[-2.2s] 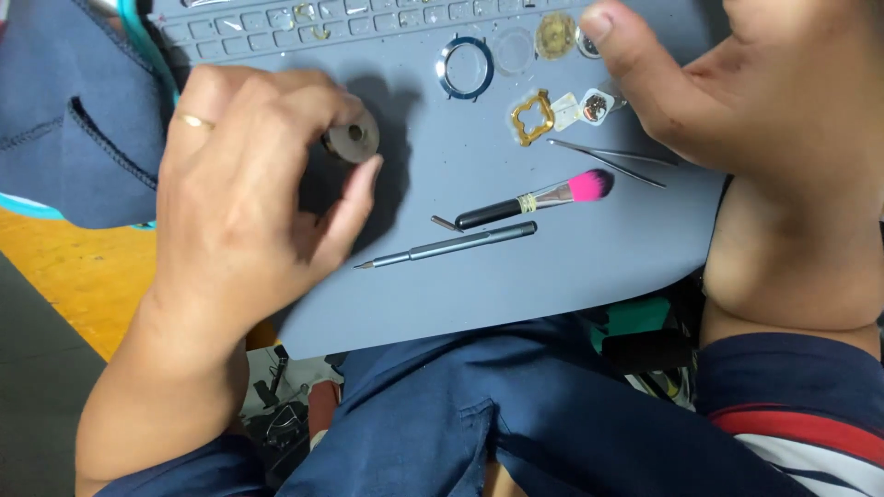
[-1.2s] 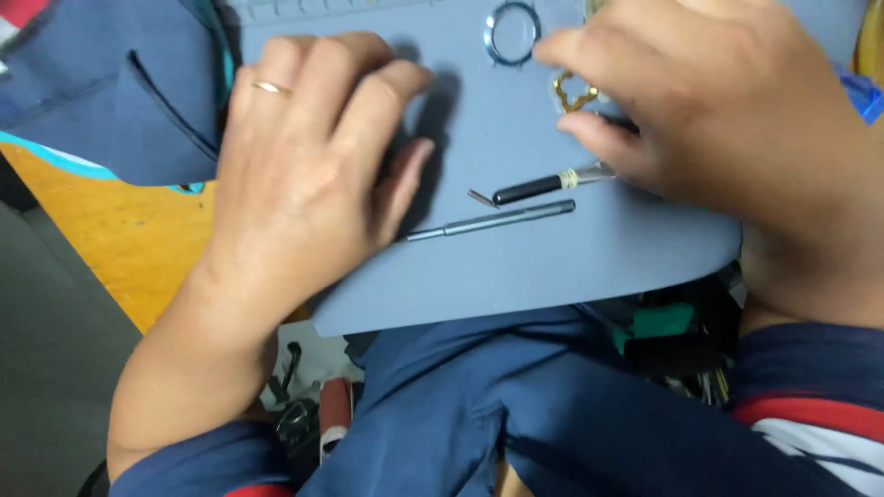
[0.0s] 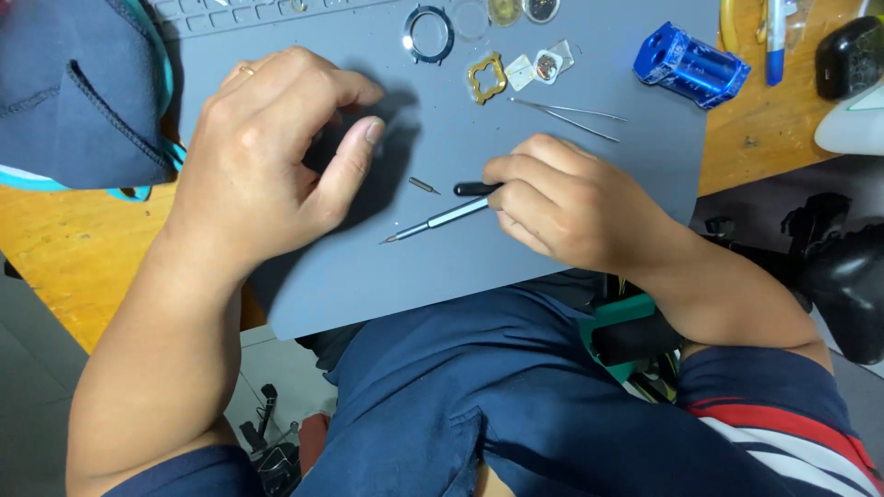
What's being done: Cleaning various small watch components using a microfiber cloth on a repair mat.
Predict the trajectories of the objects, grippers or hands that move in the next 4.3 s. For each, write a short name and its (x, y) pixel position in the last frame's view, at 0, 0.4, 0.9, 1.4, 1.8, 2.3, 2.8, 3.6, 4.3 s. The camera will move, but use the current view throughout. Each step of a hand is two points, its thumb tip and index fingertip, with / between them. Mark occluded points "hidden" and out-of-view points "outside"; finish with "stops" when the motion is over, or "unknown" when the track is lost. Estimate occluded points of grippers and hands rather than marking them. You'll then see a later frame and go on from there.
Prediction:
pink-tipped brush with black handle: (479, 189) (694, 126) (700, 106) (663, 42) (669, 55) (678, 74) (688, 96) stops
gray precision screwdriver: (457, 214) (654, 68) (652, 49) (701, 35) (639, 23) stops
gold clover-shaped watch case: (486, 77) (486, 77) (486, 77) (484, 69) (461, 100) (469, 108) (441, 106) hidden hidden
small watch movement in white holder: (547, 65) (547, 65) (547, 65) (547, 65) (547, 65) (547, 73) (477, 74) (465, 84) hidden
dark blue microfiber cloth: (80, 99) (80, 99) (80, 99) (80, 99) (80, 99) (80, 99) (80, 99) (80, 99) (11, 108)
left hand: (369, 121)/(369, 107) (378, 121)/(378, 112) (406, 127)/(397, 112) (486, 114)/(488, 86) (457, 112)/(444, 108) (446, 110)/(457, 102) (442, 101)/(436, 96) outside outside
right hand: (497, 190)/(505, 206) (662, 108)/(692, 113) (676, 79)/(698, 85) (678, 29)/(708, 50) (560, 86)/(554, 45) (544, 76)/(542, 64) (511, 67)/(494, 51) (555, 126)/(556, 88) (49, 163)/(46, 65)

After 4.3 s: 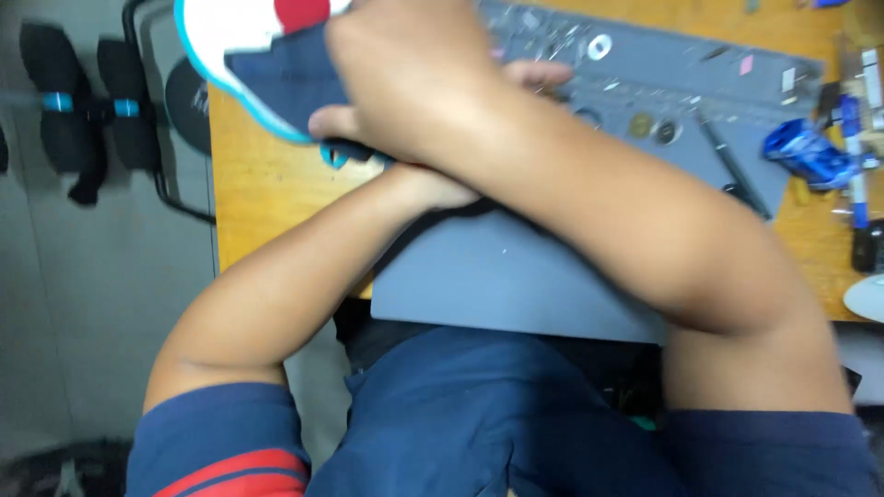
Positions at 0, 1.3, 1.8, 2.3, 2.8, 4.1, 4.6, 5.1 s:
gold clover-shaped watch case: hidden (554, 123) (589, 175) (653, 190) (622, 169) hidden hidden hidden
dark blue microfiber cloth: (293, 80) (750, 171) (597, 152) (601, 201) (582, 211) (549, 203) (496, 201) (509, 215)
left hand: (561, 78)/(586, 61) (553, 129)/(556, 117) (584, 179)/(584, 162) (600, 194)/(632, 160) (555, 179)/(585, 174) (570, 177)/(564, 183) (502, 176)/(521, 171) (518, 198)/(530, 182)
right hand: (329, 121)/(371, 66) outside (655, 270)/(620, 246) (665, 189)/(648, 174) (637, 182)/(648, 160) (611, 182)/(595, 187) (558, 182)/(543, 173) (557, 204)/(552, 190)

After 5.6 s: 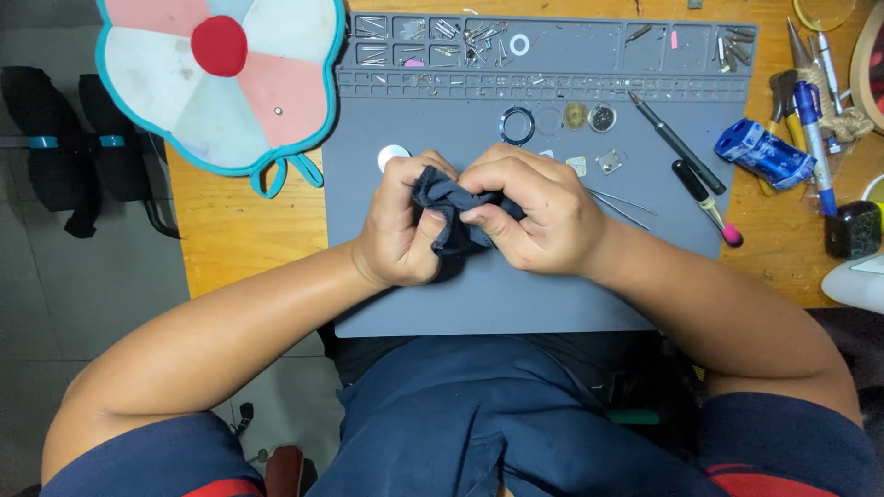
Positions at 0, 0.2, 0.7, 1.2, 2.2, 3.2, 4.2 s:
dark blue microfiber cloth: (457, 211) (513, 202) (525, 180) (560, 186) (538, 204) (553, 179) (557, 199)
left hand: (436, 202)/(449, 189) (505, 192)/(501, 178) (518, 157)/(519, 149) (534, 176)/(539, 165) (544, 219)/(524, 208) (530, 184)/(543, 162) (542, 199)/(548, 165)
right hand: (467, 202)/(462, 192) (535, 190)/(516, 186) (544, 169)/(548, 176) (556, 170)/(551, 172) (556, 163)/(539, 200) (563, 163)/(552, 167) (564, 170)/(557, 174)

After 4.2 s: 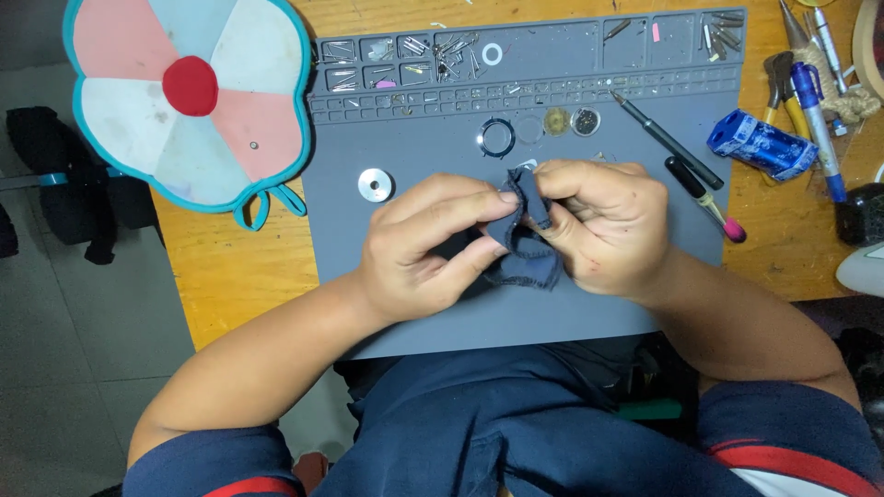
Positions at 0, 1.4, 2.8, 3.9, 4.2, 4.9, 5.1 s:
gold clover-shaped watch case: hidden (490, 173) hidden (507, 205) (506, 207) (505, 206) (507, 213)
dark blue microfiber cloth: (524, 232) (496, 203) (505, 205) (513, 208) (512, 208) (515, 213) (505, 208)
left hand: (505, 237)/(507, 202) (461, 192)/(457, 192) (481, 214)/(483, 196) (481, 216)/(472, 203) stops
right hand: (531, 199)/(526, 201) (505, 218)/(501, 177) (506, 236)/(522, 194) (505, 224)/(530, 209) (503, 219)/(522, 217) (519, 211)/(537, 229) (515, 226)/(524, 210)

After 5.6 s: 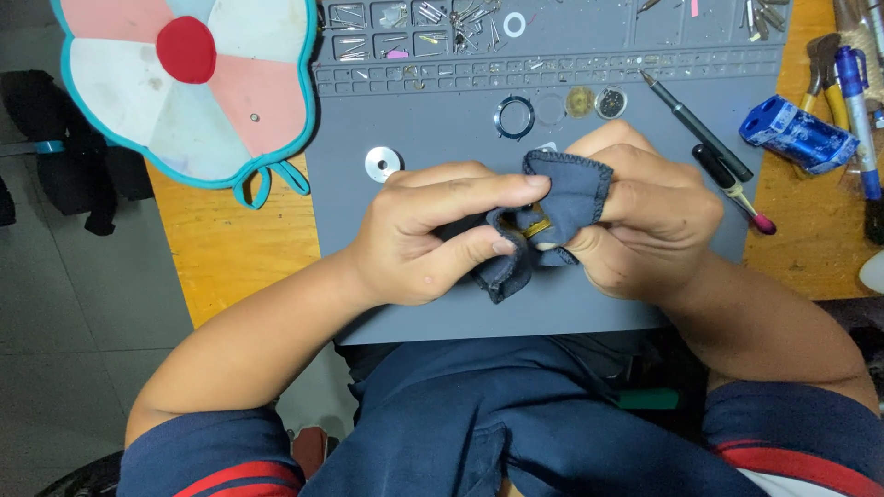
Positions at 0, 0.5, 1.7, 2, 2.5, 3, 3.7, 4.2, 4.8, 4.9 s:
gold clover-shaped watch case: (533, 224) (523, 204) (529, 202) (531, 207) (530, 206) (531, 195) (520, 198) (522, 194) stops
dark blue microfiber cloth: (541, 211) (540, 201) (528, 208) (531, 209) (523, 200) (529, 197) (528, 194) stops
left hand: (510, 236)/(529, 182) (514, 228)/(500, 134) (503, 219)/(510, 175) (506, 222)/(525, 172) (494, 205)/(509, 179) (499, 206)/(505, 180) (499, 216)/(463, 151) (502, 203)/(507, 174) (492, 195)/(494, 184) (490, 193)/(492, 181)
right hand: (540, 212)/(558, 219) (540, 204)/(559, 215) (531, 209)/(546, 203) (541, 221)/(550, 211) (547, 213)/(533, 159) (547, 210)/(538, 197) (547, 212)/(548, 197) (536, 206)/(536, 175) (535, 207)/(537, 192) (538, 203)/(539, 187)

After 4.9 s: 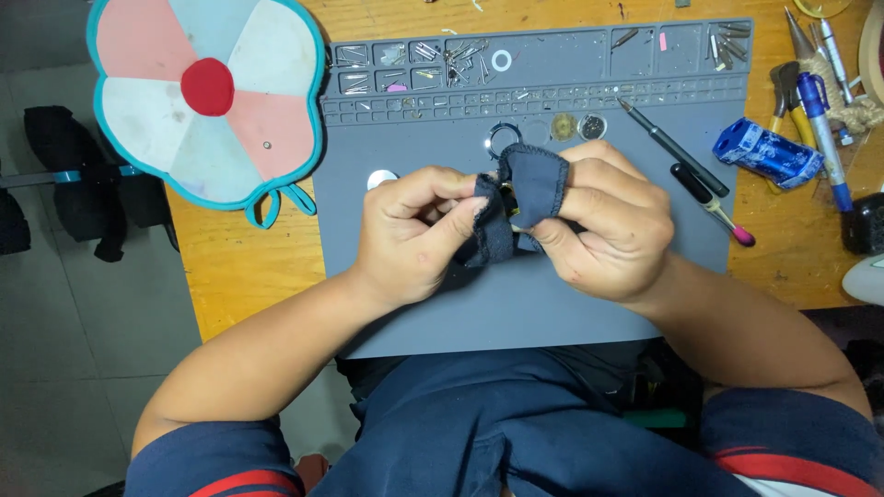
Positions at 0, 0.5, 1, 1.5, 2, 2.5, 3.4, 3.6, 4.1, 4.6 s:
gold clover-shaped watch case: (511, 202) (514, 202) (517, 202) (520, 202) (523, 215) (520, 203) (508, 189) (525, 196) (518, 190) hidden
dark blue microfiber cloth: (514, 202) (505, 205) (492, 224) (522, 208) (523, 217) (525, 210) (526, 205) (534, 210) (531, 195) (512, 216)
left hand: (481, 207)/(482, 197) (485, 213)/(480, 204) (490, 214)/(480, 209) (489, 211)/(500, 179) (496, 222)/(503, 182) (487, 218)/(498, 171) (476, 218)/(475, 198) (481, 226)/(485, 206) (482, 200)/(489, 194) (488, 207)/(487, 196)
right hand: (521, 214)/(522, 201) (521, 229)/(513, 189) (508, 229)/(499, 189) (524, 220)/(534, 197) (527, 216)/(534, 205) (527, 196)/(539, 205) (519, 203)/(513, 169) (536, 193)/(520, 183) (549, 200)/(564, 192) (530, 217)/(515, 177)

